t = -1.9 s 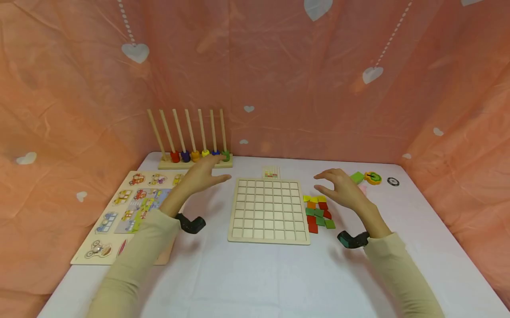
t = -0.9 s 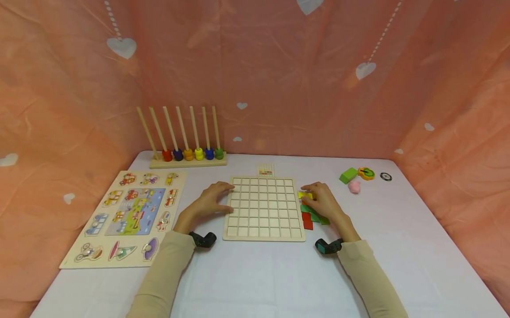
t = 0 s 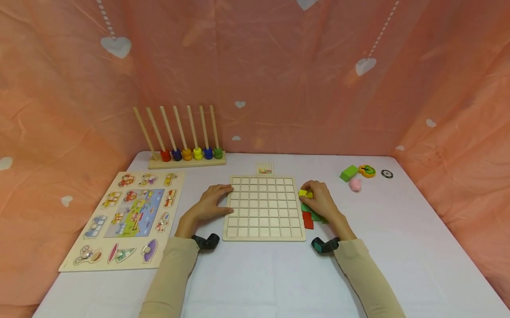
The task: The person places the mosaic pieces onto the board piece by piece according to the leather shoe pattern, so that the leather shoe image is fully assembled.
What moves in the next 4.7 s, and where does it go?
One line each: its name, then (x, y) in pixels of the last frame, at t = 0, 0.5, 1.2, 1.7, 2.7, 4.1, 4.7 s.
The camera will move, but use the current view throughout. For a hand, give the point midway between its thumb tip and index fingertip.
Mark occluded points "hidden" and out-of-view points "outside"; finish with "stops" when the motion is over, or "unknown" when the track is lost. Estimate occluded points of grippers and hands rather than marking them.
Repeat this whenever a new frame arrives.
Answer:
yellow rounded mosaic tile: (302, 193) (297, 186) (252, 198) (244, 202) stops
right hand: (298, 193) (291, 187) (250, 197) (241, 199) (241, 202) (314, 191) (306, 194)

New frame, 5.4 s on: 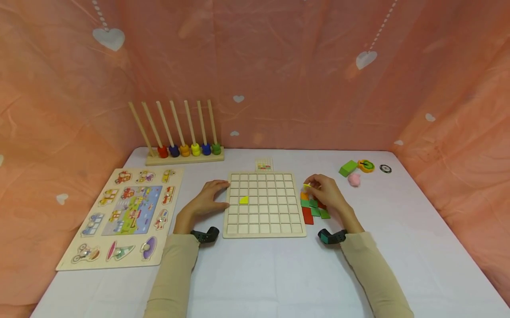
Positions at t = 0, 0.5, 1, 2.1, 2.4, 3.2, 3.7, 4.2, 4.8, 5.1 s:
yellow rounded mosaic tile: (307, 185) (271, 195) (262, 198) stops
orange square mosaic tile: (305, 196) (305, 196) (305, 196) (305, 196) (305, 196) (305, 196) (304, 196) (304, 193) (300, 189) (280, 190)
right hand: (302, 187) (269, 193) (260, 195) (264, 197) (277, 192) (308, 192) (301, 195) (302, 194) (296, 189) (276, 191)

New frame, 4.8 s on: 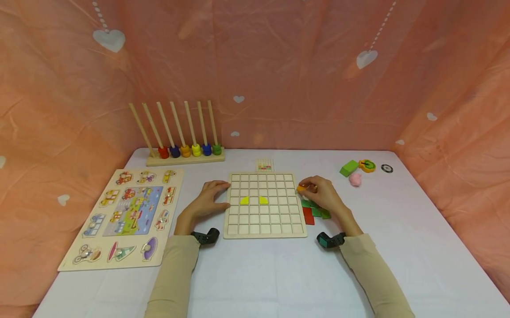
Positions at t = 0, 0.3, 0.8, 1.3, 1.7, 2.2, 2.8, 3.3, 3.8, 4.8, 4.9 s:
orange square mosaic tile: (301, 189) (280, 190) (250, 207) (245, 211) stops
yellow square mosaic tile: (318, 189) (318, 189) (318, 189) (318, 189) (318, 189) (318, 189) hidden hidden (319, 188) (307, 184) (302, 184)
right hand: (297, 189) (277, 191) (247, 209) (242, 215) (242, 213) (245, 208) (283, 191) (308, 180) (314, 186) (302, 185) (297, 185)

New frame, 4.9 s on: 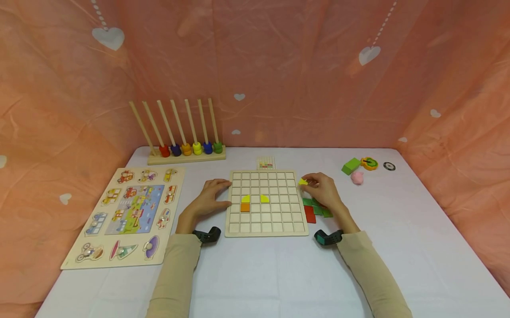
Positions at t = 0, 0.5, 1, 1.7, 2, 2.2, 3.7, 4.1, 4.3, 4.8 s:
yellow square mosaic tile: (304, 183) (270, 196) (255, 209) stops
green square mosaic tile: (316, 202) (316, 202) (316, 202) (316, 202) (316, 202) (316, 202) (317, 201) (316, 199) (317, 198) (299, 194)
right hand: (299, 184) (267, 197) (253, 211) (253, 210) (254, 209) (257, 202) (311, 200) (312, 199) (313, 199) (295, 197)

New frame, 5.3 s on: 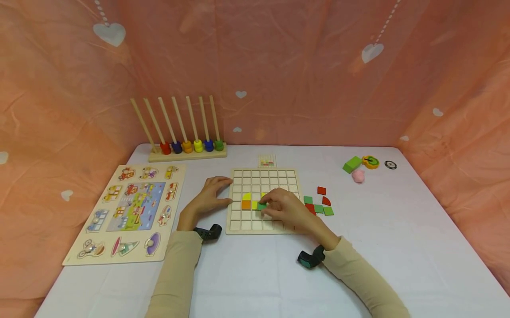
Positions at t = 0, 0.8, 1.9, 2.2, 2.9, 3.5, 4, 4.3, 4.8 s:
green square mosaic tile: (262, 207) (247, 217) stops
red square mosaic tile: (322, 191) (322, 191) (322, 191) (322, 191) (322, 191) (322, 191) (322, 190) (317, 187) (281, 195)
right hand: (259, 209) (245, 222) (245, 219) (251, 209) (305, 184) (315, 187) (317, 191) (312, 189) (278, 198)

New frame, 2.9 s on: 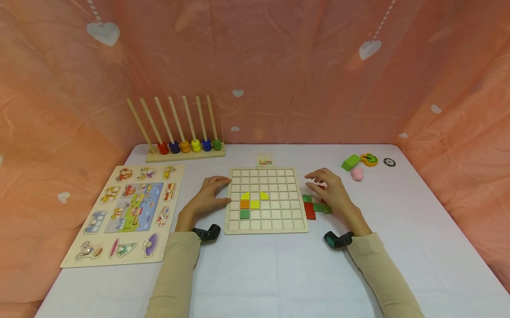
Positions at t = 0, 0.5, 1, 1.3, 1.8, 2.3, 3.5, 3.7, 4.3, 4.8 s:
red square mosaic tile: (320, 189) (320, 189) (320, 189) (316, 186) (280, 194) (257, 214) stops
right hand: (304, 183) (313, 186) (316, 189) (311, 188) (276, 197) (254, 216) (265, 203) (280, 196) (303, 193) (304, 200)

